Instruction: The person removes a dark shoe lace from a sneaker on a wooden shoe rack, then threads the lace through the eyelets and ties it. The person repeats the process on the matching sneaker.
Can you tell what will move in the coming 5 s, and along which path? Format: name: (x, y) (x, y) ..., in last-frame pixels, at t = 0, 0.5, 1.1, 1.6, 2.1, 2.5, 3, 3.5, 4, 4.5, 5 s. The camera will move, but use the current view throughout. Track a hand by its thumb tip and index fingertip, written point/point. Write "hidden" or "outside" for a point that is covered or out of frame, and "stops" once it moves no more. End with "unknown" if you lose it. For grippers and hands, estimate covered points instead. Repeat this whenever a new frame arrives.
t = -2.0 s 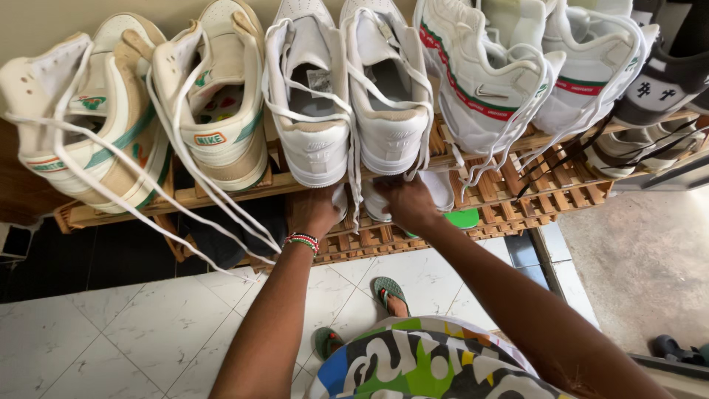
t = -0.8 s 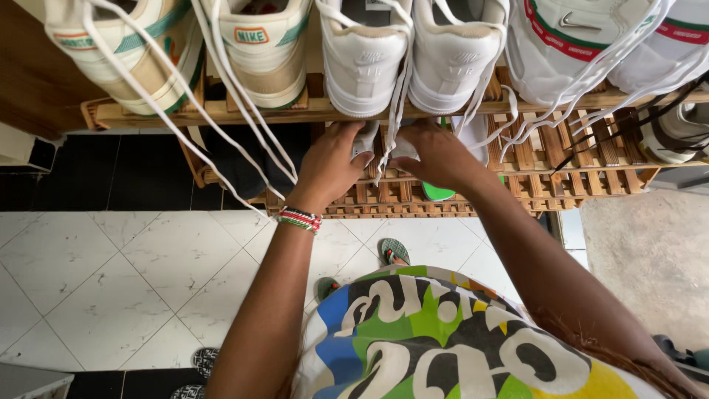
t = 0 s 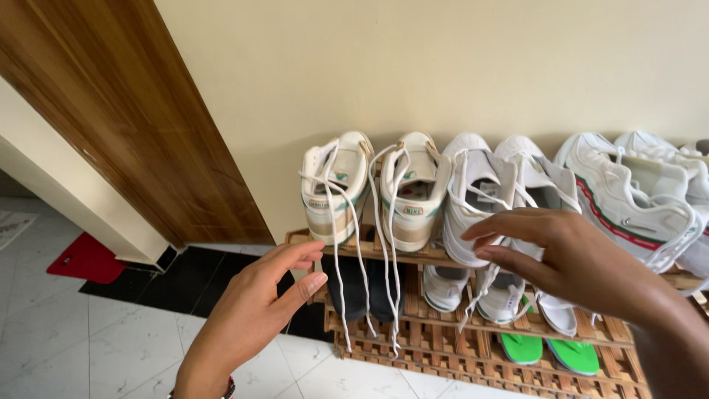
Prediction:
left hand: (318, 276)/(318, 246) (394, 223)/(396, 195) (430, 178)/(433, 165) (302, 155)/(306, 145) (345, 148)/(354, 146) (345, 129)/(352, 127) (356, 185)/(353, 168) (565, 283)/(561, 272) outside outside outside
right hand: (485, 258)/(470, 239) (666, 128)/(654, 133) (575, 181)/(576, 173) (418, 164)/(416, 157) (362, 176)/(366, 172) (361, 169)/(366, 170) (441, 187)/(448, 182) outside outside outside outside

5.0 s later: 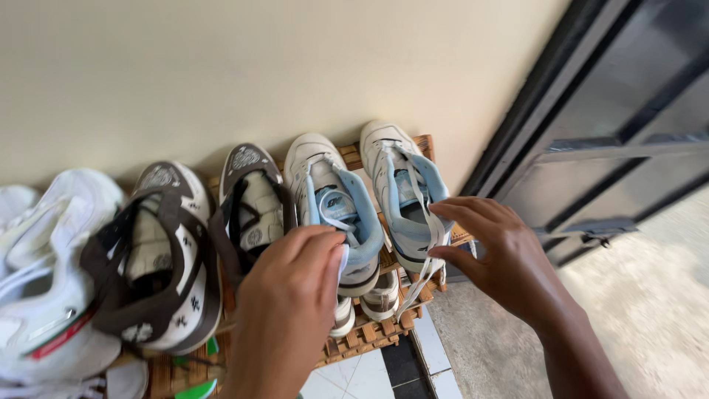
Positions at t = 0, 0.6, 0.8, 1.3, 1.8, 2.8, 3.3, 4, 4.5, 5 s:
white and light blue sneaker: (332, 211) (315, 191) (347, 207) (356, 387) outside (216, 344) (233, 347) (212, 359) stops
white and light blue sneaker: (405, 194) (397, 174) (427, 196) (470, 354) outside (273, 332) (274, 331) (230, 353) stops
left hand: (341, 255)/(340, 244) (348, 259)/(352, 260) (378, 272)/(392, 271) outside outside (206, 368)/(214, 365) (229, 354)/(234, 353) outside/(174, 368) outside/(150, 382) (57, 381)/(67, 352)
right hand: (430, 252)/(432, 213) (430, 240)/(417, 218) (470, 268)/(468, 260) outside outside (304, 334)/(288, 331) (314, 318)/(297, 311) (319, 314)/(300, 308) (204, 397)/(189, 364) (217, 325)/(213, 269)

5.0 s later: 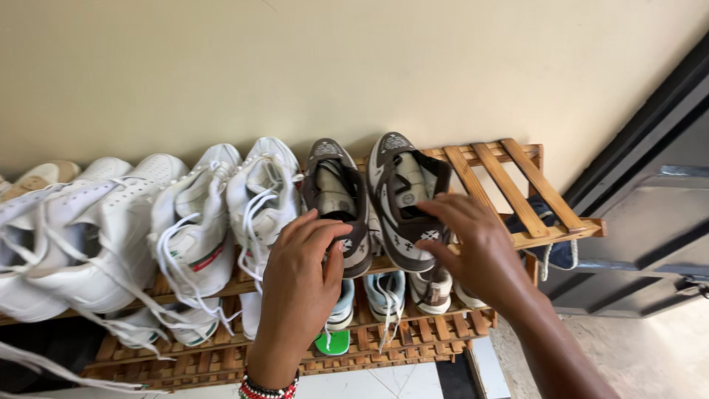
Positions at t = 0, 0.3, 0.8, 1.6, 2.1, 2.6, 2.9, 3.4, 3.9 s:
brown and white sneaker with crosses: (405, 199) (425, 200) (469, 187) (523, 180) (512, 198) (510, 193) (524, 178) stops
dark flat shoelace: hidden hidden hidden (552, 190) (532, 194) (538, 181) (534, 134) (562, 91) (531, 122)
left hand: (340, 245)/(343, 231) (333, 213)/(342, 204) (395, 168)/(402, 159) (502, 174)/(482, 169) (478, 192)/(469, 194) (503, 224)/(508, 216) (518, 140)/(507, 144) (492, 98)/(489, 123) (428, 92)/(438, 101)
right hand: (415, 244)/(421, 205) (425, 253)/(430, 227) (512, 232)/(514, 217) (536, 167)/(537, 146) (520, 187)/(505, 166) (538, 169)/(525, 164) (529, 160)/(516, 150) (611, 104)/(588, 118) (596, 123)/(578, 133)

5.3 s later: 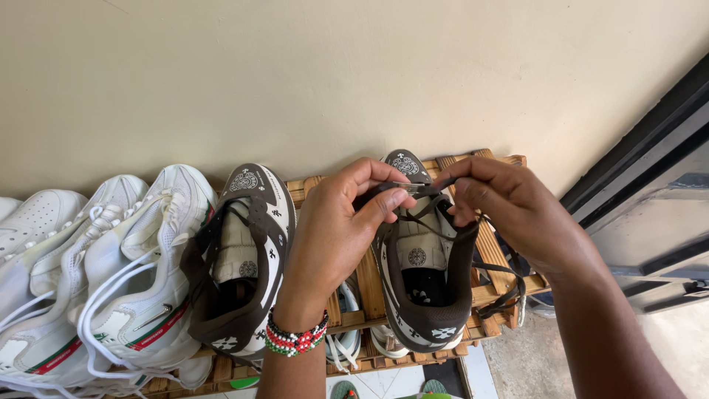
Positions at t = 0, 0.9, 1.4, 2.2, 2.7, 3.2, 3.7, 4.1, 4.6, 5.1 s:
dark flat shoelace: (427, 191) (422, 153) (435, 192) (424, 172) (399, 174) (423, 185) (500, 321) (499, 311) (523, 337) outside
small silver lace tag: (417, 190) (493, 146) hidden hidden hidden hidden (424, 224) (408, 201) (443, 247) outside
left hand: (404, 188)/(406, 184) (229, 144)/(251, 195) (425, 205)/(424, 201) (391, 160)/(395, 172) (324, 132)/(329, 144) (379, 201)/(372, 166) (413, 220)/(408, 214) (396, 211)/(398, 209) (430, 261)/(426, 256) outside/(391, 397)
right hand: (452, 186)/(433, 184) (511, 143)/(497, 162) (439, 196)/(426, 206) (441, 174)/(434, 194) (460, 177)/(452, 198) (412, 188)/(415, 212) (424, 193)/(431, 245) (427, 200)/(432, 238) (464, 246)/(442, 229) (424, 387)/(413, 380)

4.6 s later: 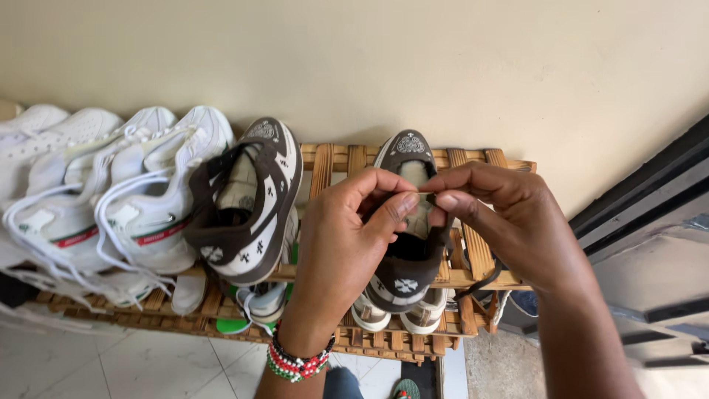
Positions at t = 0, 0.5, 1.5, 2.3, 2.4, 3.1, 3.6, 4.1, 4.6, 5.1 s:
dark flat shoelace: (482, 283) (369, 320) outside outside outside outside outside outside (188, 341) (487, 356)
small silver lace tag: (427, 194) (365, 298) outside outside outside outside outside outside (370, 352) (459, 191)
left hand: (412, 198)/(410, 198) (333, 300)/(356, 291) outside outside outside outside outside outside outside (423, 230)/(429, 169)
right hand: (444, 197)/(431, 186) (386, 294)/(379, 296) outside/(152, 371) outside outside outside outside outside (393, 367)/(363, 384) (479, 189)/(456, 223)

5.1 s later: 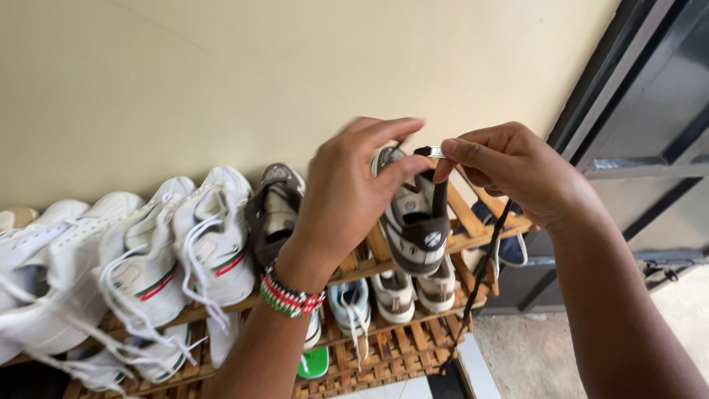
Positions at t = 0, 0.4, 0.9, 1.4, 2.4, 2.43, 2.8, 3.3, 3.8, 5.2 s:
dark flat shoelace: (487, 249) (455, 121) (407, 130) (403, 131) (400, 157) (402, 157) (416, 159) (431, 149) (444, 132) (436, 118)
small silver lace tag: (436, 152) (440, 102) (404, 127) (403, 128) (400, 156) (401, 156) (401, 162) (404, 161) hidden (403, 159)
left hand: (427, 163)/(420, 130) (438, 110)/(437, 100) (384, 130)/(376, 122) (402, 129)/(401, 133) (399, 161)/(391, 171) (399, 161)/(391, 170) (399, 166)/(384, 172) (402, 165)/(390, 164) (393, 152)/(391, 157) (393, 101)/(391, 108)
right hand: (448, 144)/(441, 175) (447, 91)/(453, 123) (411, 123)/(412, 145) (407, 123)/(409, 147) (402, 145)/(411, 163) (403, 144)/(412, 162) (422, 150)/(423, 155) (463, 136)/(463, 141) (471, 97)/(476, 107) (465, 133)/(467, 141)

